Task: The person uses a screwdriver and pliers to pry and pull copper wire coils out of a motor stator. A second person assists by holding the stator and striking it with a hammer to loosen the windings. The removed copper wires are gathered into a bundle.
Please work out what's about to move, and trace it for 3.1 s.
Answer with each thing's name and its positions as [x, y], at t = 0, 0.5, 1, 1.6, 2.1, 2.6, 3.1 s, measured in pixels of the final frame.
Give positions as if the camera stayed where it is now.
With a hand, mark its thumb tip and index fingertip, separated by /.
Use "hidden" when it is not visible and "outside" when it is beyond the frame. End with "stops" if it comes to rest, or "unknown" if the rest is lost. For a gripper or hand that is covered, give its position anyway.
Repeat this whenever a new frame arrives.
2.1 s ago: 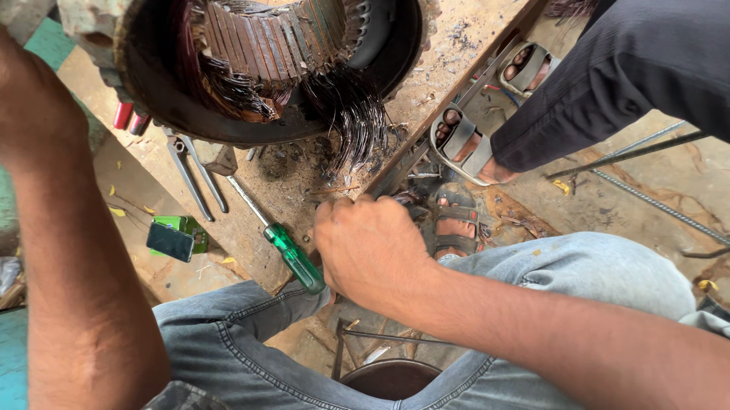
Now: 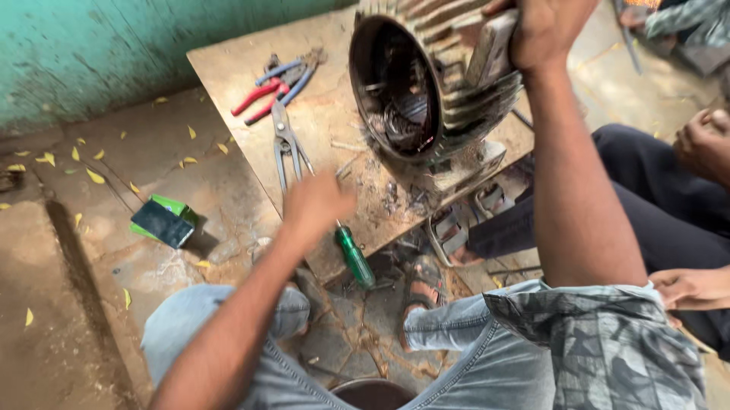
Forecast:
finned metal motor stator: [439, 85] [448, 86] [455, 100] [459, 86] [461, 89] [463, 87] [454, 96]
green-handled screwdriver: [338, 223] [331, 204] [376, 252] [376, 254] [379, 257] [390, 249] [382, 242]
left hand: [359, 188]/[338, 186] [368, 243]/[361, 262] [396, 324]/[388, 315] [387, 328]/[374, 319] [384, 331]/[370, 315] [405, 308]/[382, 294] [386, 299]/[370, 277]
right hand: outside [574, 19]/[533, 48] [592, 25]/[535, 53] [585, 28]/[527, 53] [587, 29]/[530, 51] [583, 26]/[527, 48] [588, 31]/[532, 57]

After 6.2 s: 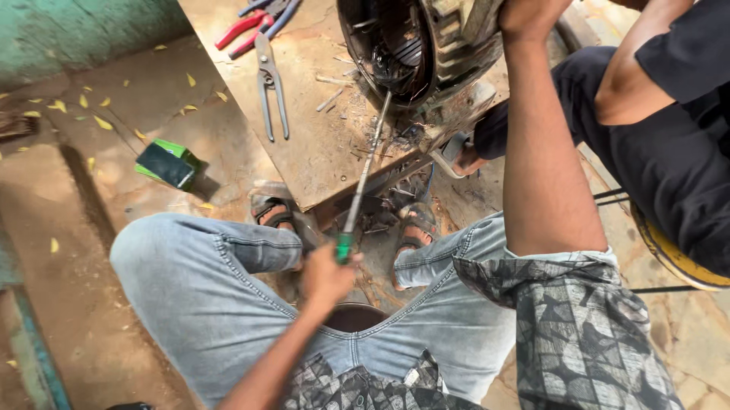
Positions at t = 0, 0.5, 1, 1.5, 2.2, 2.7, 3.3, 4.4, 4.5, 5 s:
finned metal motor stator: hidden hidden [418, 1] outside outside outside outside outside outside outside
green-handled screwdriver: [360, 188] [339, 155] [224, 1] [246, 92] [290, 84] [300, 80] [297, 63] stops
left hand: [357, 246]/[340, 230] [333, 206]/[315, 205] [238, 115]/[236, 84] [252, 136]/[227, 138] [288, 118]/[263, 110] [292, 124]/[273, 125] [299, 120]/[280, 123] [311, 124]/[295, 125] stops

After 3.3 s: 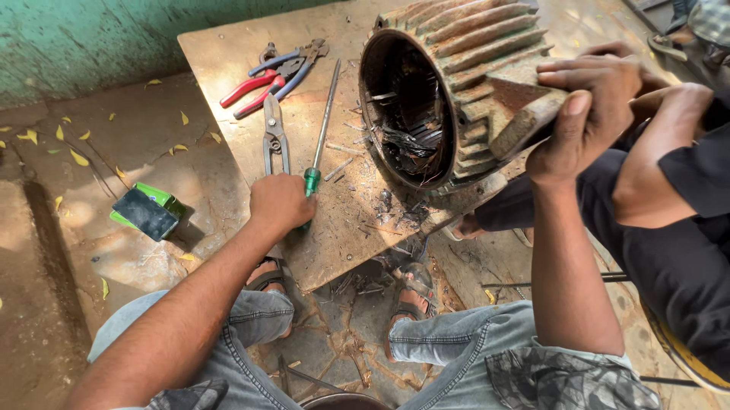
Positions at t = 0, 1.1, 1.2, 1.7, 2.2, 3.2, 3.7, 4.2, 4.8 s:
finned metal motor stator: [454, 100] [455, 106] [454, 102] [464, 99] [470, 97] [475, 101] [472, 100] [468, 99] [465, 99]
left hand: [315, 201]/[295, 202] [331, 213]/[313, 211] stops

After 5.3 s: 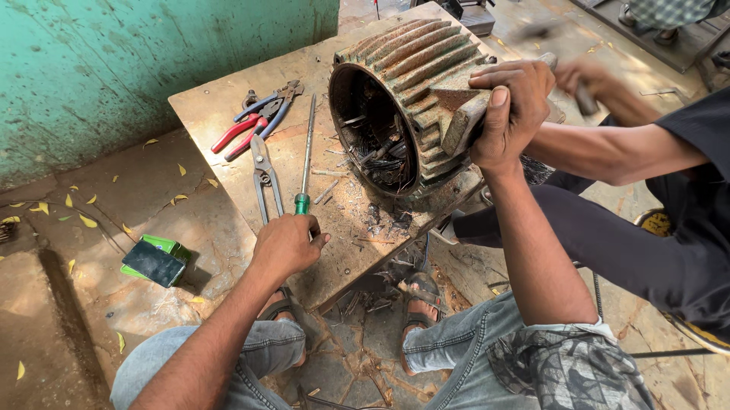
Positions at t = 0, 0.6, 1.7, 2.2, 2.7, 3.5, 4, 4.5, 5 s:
green-handled screwdriver: [306, 178] [305, 179] [306, 179] [306, 178] [305, 180] [305, 180] [303, 180] [307, 173] [312, 150]
left hand: [328, 240]/[312, 239] [327, 241]/[313, 239] [328, 241]/[312, 240] [310, 227]/[299, 224] [294, 217]/[283, 217] [276, 203]/[267, 205] [316, 243]/[283, 240] [305, 231]/[285, 233] [276, 193]/[268, 191]

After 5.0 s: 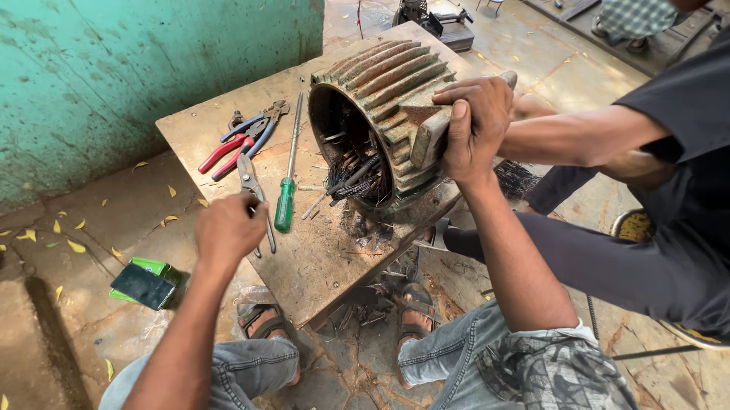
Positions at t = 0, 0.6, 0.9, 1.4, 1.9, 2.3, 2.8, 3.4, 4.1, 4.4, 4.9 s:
dark copper wire bundle: [354, 179] [354, 179] [354, 179] [354, 179] [354, 179] [354, 179] [354, 179] [335, 188] [324, 193] [321, 193] [316, 196]
left hand: [264, 208]/[257, 207] [234, 204]/[228, 204] [229, 201]/[223, 204] [230, 201]/[226, 203] [228, 200]/[224, 203] [228, 200]/[223, 203] [322, 211]/[296, 177] [327, 205]/[319, 201] [329, 200]/[322, 192] [329, 201]/[322, 194] [325, 205]/[315, 198]

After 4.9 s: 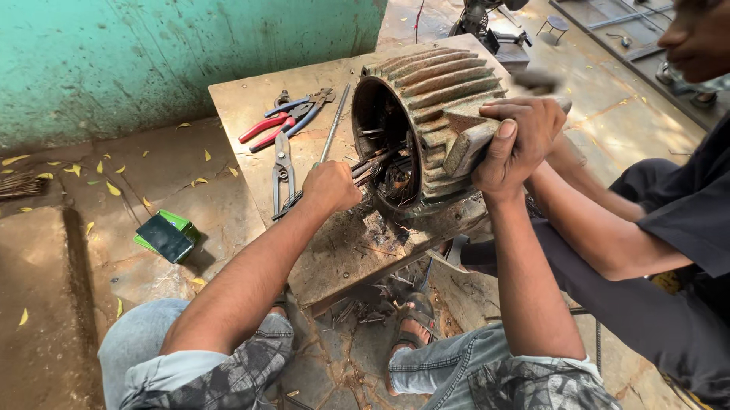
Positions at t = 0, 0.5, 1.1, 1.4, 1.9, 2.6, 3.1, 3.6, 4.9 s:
dark copper wire bundle: [342, 180] [310, 198] [339, 270] [347, 258] [339, 254] [342, 223] [341, 219] [338, 224] [344, 251]
left hand: [348, 193]/[339, 184] [303, 210]/[293, 208] [348, 227]/[352, 249] [349, 233]/[343, 250] [325, 223]/[326, 246] [348, 200]/[339, 219] [350, 205]/[331, 224] [348, 213]/[331, 230] [335, 219]/[353, 236]
right hand: [503, 123]/[487, 114] [507, 118]/[492, 110] [361, 247]/[350, 259] [360, 257]/[359, 259] [368, 265]/[362, 266] [390, 255]/[384, 260] [376, 261]/[367, 246] [388, 245]/[388, 236] [378, 273]/[378, 252]

